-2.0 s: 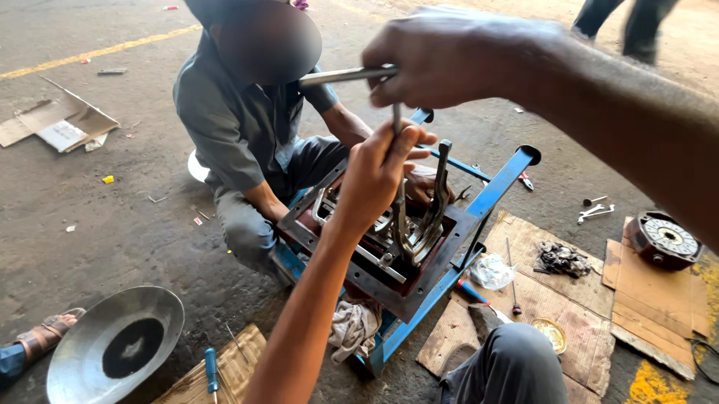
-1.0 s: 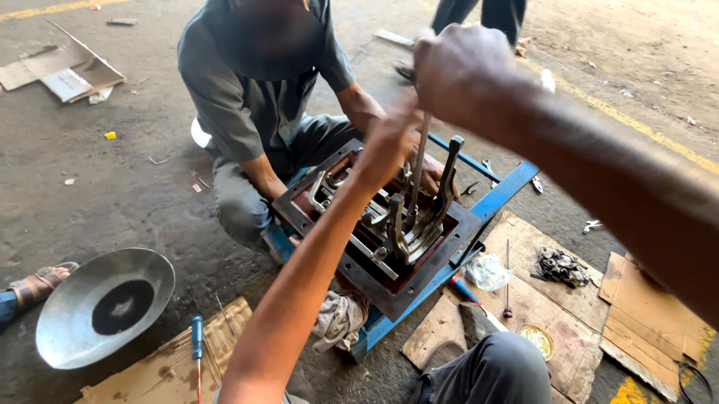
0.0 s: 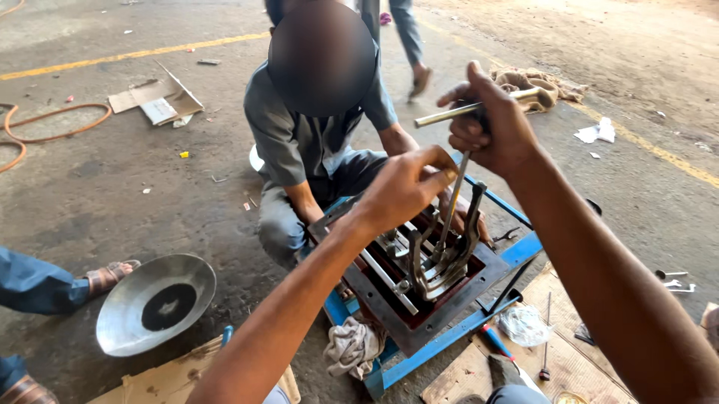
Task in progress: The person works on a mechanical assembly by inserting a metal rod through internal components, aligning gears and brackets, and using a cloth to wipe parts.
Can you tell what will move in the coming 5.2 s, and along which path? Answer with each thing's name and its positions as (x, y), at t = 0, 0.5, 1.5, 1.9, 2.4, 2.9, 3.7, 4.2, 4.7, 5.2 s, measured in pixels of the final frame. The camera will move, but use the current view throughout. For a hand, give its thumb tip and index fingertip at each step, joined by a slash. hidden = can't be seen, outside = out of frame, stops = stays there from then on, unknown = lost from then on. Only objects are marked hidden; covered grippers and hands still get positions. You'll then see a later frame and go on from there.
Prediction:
T-handle socket wrench: (463, 168) (443, 104) (398, 117) (399, 116) (398, 119) (418, 87) (412, 137) (406, 133) (402, 95) (357, 145)
left hand: (456, 169)/(457, 162) (456, 110)/(457, 115) (410, 126)/(410, 131) (409, 129)/(413, 134) (365, 67)/(363, 62) (450, 103)/(437, 89) (424, 146)/(419, 144) (420, 143)/(417, 149) (411, 106)/(413, 107) (366, 152)/(365, 156)
right hand: (477, 63)/(445, 103) outside/(464, 24) (403, 82)/(391, 42) (400, 71)/(421, 88) (393, 77)/(412, 79) (390, 61)/(388, 54) (408, 91)/(391, 113) (382, 80)/(373, 68) (393, 28)/(390, 30) (337, 98)/(325, 92)

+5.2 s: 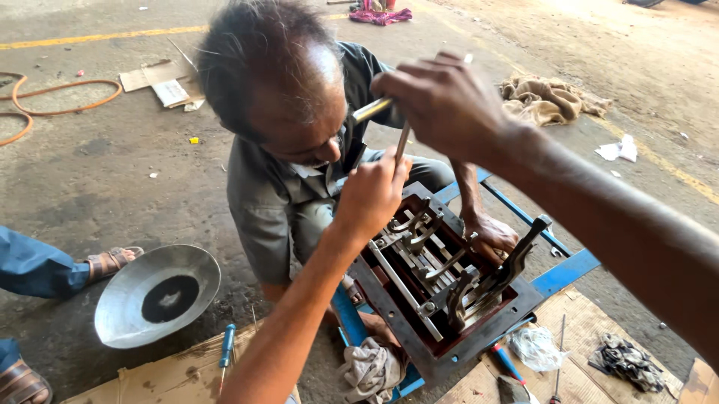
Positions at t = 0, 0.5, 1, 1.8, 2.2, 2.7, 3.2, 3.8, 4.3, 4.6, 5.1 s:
T-handle socket wrench: (400, 151) (390, 159) (383, 166) (378, 169) (383, 169) (419, 192) (453, 248) (441, 249) (452, 256) (457, 250) (396, 368)
left hand: (407, 159)/(403, 162) (396, 176)/(394, 178) (392, 176)/(393, 181) (393, 175)/(393, 178) (394, 173)/(395, 176) (430, 202)/(429, 204) (463, 255)/(461, 247) (458, 250)/(457, 247) (470, 254)/(466, 248) (462, 256)/(462, 248) (409, 366)/(403, 351)
right hand: (387, 99)/(375, 91) (376, 109)/(384, 109) (344, 105)/(368, 118) (373, 123)/(353, 119) (370, 121)/(353, 111) (391, 110)/(377, 98) (425, 196)/(429, 181) (420, 202)/(396, 197) (439, 201)/(407, 201) (486, 176)/(469, 169) (478, 387)/(434, 377)

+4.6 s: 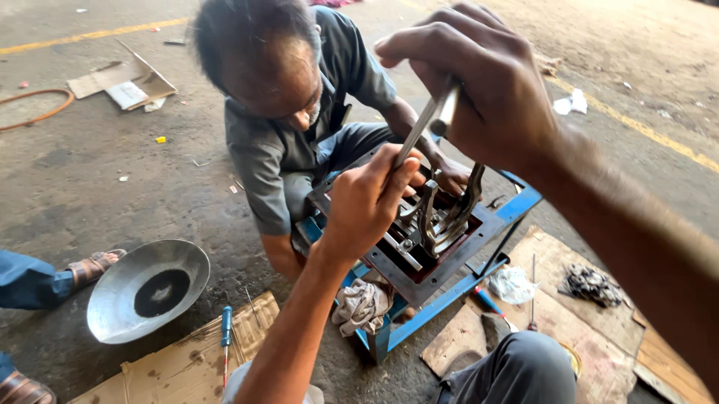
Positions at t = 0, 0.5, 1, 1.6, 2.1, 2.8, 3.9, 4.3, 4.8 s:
T-handle socket wrench: (404, 153) (377, 281) (342, 305) (334, 291) (328, 287) (313, 241) (228, 349) (292, 325) (292, 325)
dirty off-white cloth rag: (361, 306) (361, 306) (361, 306) (361, 306) (361, 306) (346, 291) (221, 367) (258, 316) (315, 255)
left hand: (412, 164)/(414, 162) (386, 277)/(381, 267) (361, 294)/(364, 285) (359, 298)/(355, 289) (359, 301)/(356, 289) (323, 243)/(319, 251) (232, 338)/(221, 339) (249, 285)/(240, 295) (337, 222)/(328, 224)
right hand: (408, 73)/(394, 66) (438, 266)/(400, 259) (388, 289)/(375, 286) (371, 293)/(360, 291) (366, 293)/(355, 293) (393, 283)/(387, 282) (396, 273)/(392, 272) (394, 274)/(390, 273) (438, 264)/(424, 266)

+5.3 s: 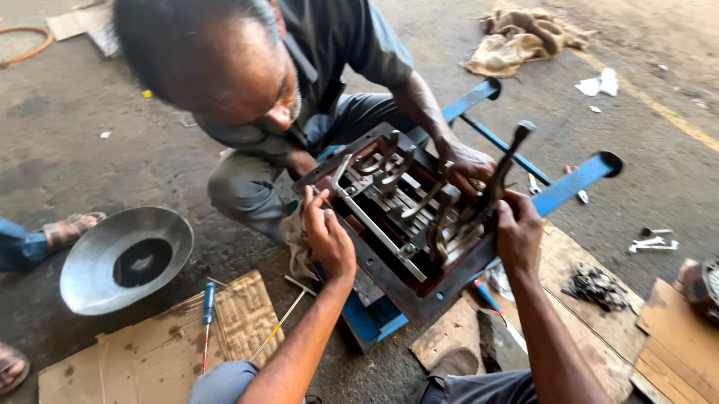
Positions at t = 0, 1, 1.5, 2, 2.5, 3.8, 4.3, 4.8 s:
dirty off-white cloth rag: (299, 239) (296, 240) (295, 244) (296, 242) (311, 250) (365, 311) stops
left hand: (326, 211)/(327, 193) (324, 208)/(318, 185) (323, 205)/(320, 183) (323, 205)/(319, 183) (289, 226)/(290, 212) (465, 307)/(468, 294) stops

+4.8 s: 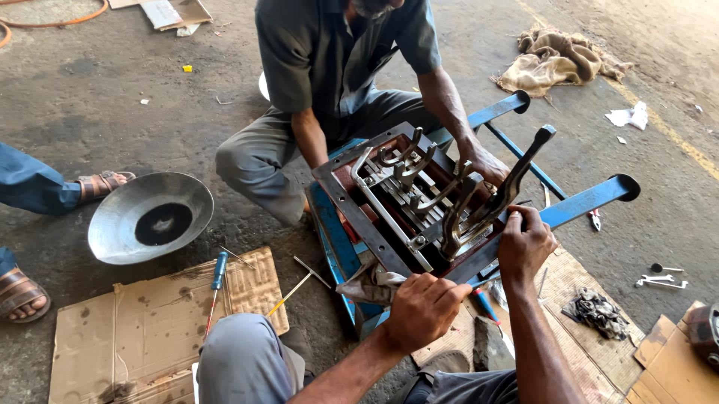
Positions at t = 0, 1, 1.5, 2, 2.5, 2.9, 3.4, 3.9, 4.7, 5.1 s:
dirty off-white cloth rag: (372, 287) (373, 284) (371, 287) (371, 286) (374, 275) (364, 241) (351, 200) (358, 181) (369, 151) (329, 160)
gearbox cover with shift forks: (416, 208) (418, 208) (414, 210) (414, 210) (417, 203) (377, 182) (379, 131) (407, 175) (396, 127) (394, 126)
left hand: (464, 299)/(469, 285) (465, 316)/(472, 305) (461, 323)/(469, 313) (463, 320)/(470, 312) (470, 298)/(474, 288) (510, 286)/(502, 283) (445, 225)/(432, 239) (326, 287)/(311, 273) (350, 143)/(332, 130) (360, 152)/(334, 133)
right hand: (518, 211)/(512, 209) (520, 213)/(515, 209) (517, 213)/(516, 210) (518, 211)/(515, 208) (517, 198)/(518, 193) (515, 152)/(514, 149) (483, 128)/(488, 138) (506, 169)/(510, 180) (492, 136)/(501, 149) (498, 145)/(492, 140)

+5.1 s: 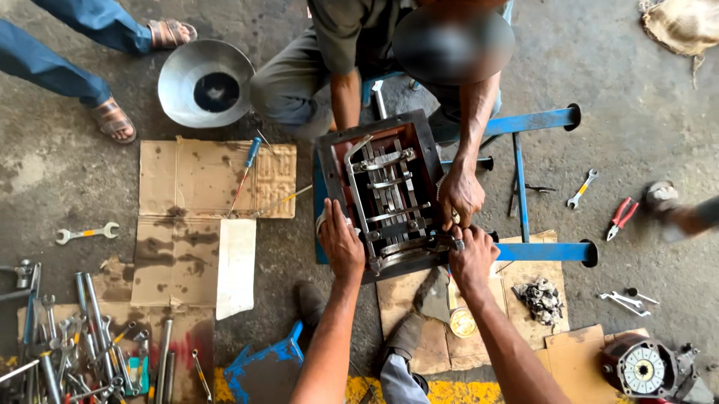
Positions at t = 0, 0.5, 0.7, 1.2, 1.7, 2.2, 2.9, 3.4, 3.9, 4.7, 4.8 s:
left hand: (348, 220)/(335, 201) (353, 221)/(336, 201) (353, 223)/(336, 203) (361, 224)/(340, 203) (364, 224)/(342, 203) (359, 219)/(341, 200) stops

